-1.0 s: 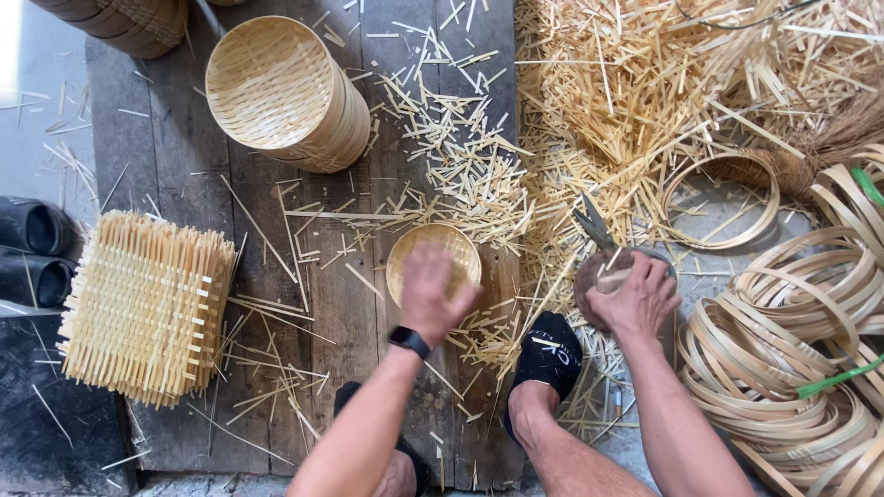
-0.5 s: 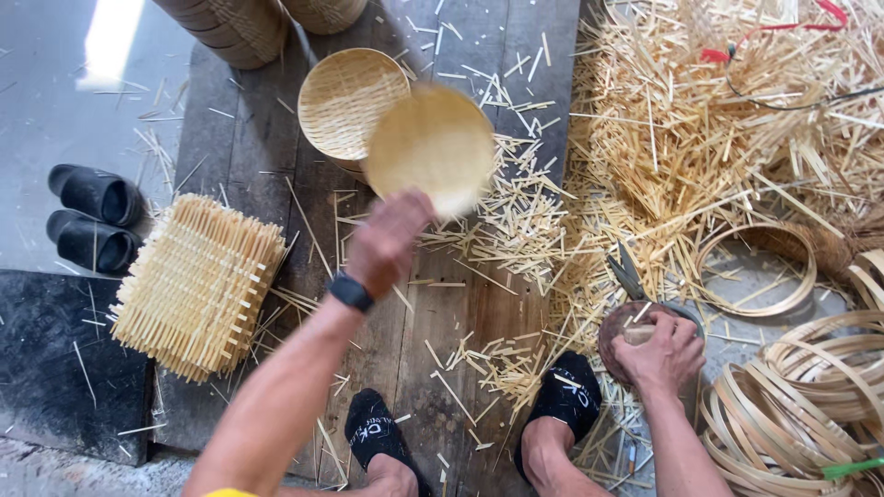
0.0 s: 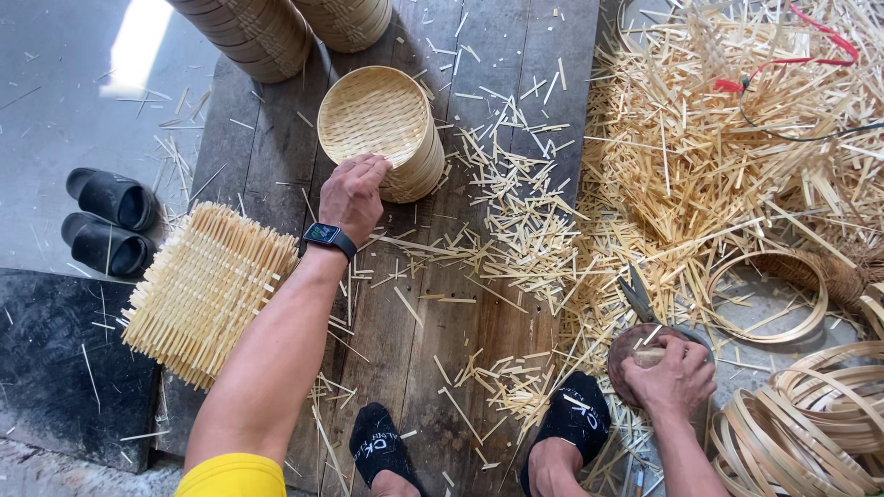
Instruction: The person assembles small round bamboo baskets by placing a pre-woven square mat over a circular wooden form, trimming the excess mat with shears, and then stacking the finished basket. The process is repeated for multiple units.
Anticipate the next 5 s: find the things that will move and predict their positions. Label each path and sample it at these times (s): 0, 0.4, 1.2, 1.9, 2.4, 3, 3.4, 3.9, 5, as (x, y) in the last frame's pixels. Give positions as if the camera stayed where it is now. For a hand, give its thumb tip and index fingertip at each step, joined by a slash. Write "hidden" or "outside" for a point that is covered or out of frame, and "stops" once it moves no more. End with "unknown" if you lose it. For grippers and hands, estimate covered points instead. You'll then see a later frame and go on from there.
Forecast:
round dark wooden form: (646, 363) (572, 339) (505, 322) (504, 322) (504, 322) (504, 322) hidden hidden hidden
square woven bamboo mat: (207, 293) (207, 293) (207, 293) (207, 293) (217, 285) (293, 238) (507, 327) (513, 320) (521, 338)
thin bamboo hoop: (764, 295) (764, 295) (764, 295) (764, 295) (764, 295) (764, 295) (764, 295) (764, 295) (799, 306)
left hand: (373, 175)/(388, 163) (505, 303)/(491, 284) (381, 171)/(390, 156) (379, 176)/(391, 159) (279, 307)/(220, 265) (273, 299)/(285, 288) (516, 399)/(528, 375) (463, 317)/(455, 303) (403, 297)/(386, 276)
right hand: (628, 367)/(663, 343) (619, 342)/(608, 315) (554, 357)/(550, 354) (552, 360)/(550, 357) (555, 361)/(552, 355) (567, 347)/(554, 344) (562, 339)/(566, 325) (563, 335)/(568, 315) (762, 332)/(762, 325)

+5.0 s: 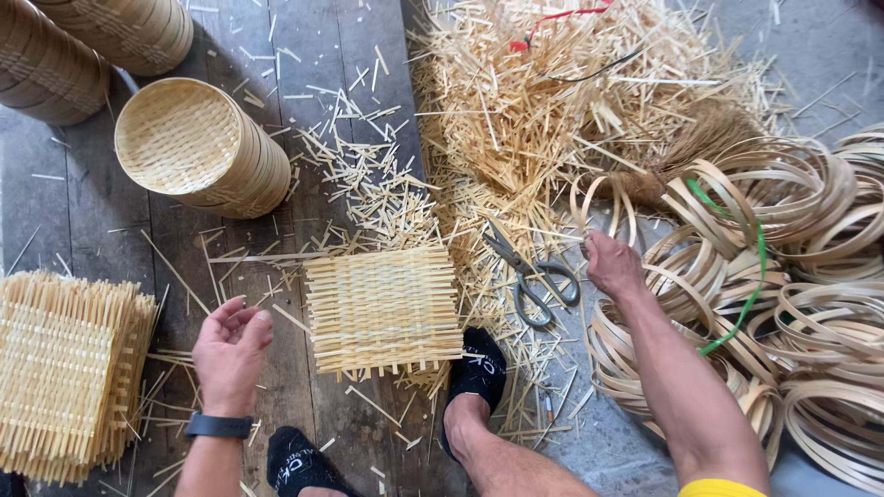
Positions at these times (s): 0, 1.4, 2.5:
thin bamboo hoop: (598, 214) (448, 479) (388, 312)
left hand: (263, 315)/(240, 300) (349, 295)/(399, 356) (334, 281)/(330, 287)
right hand: (590, 245)/(590, 239) (389, 384)/(382, 371) (452, 291)/(456, 278)

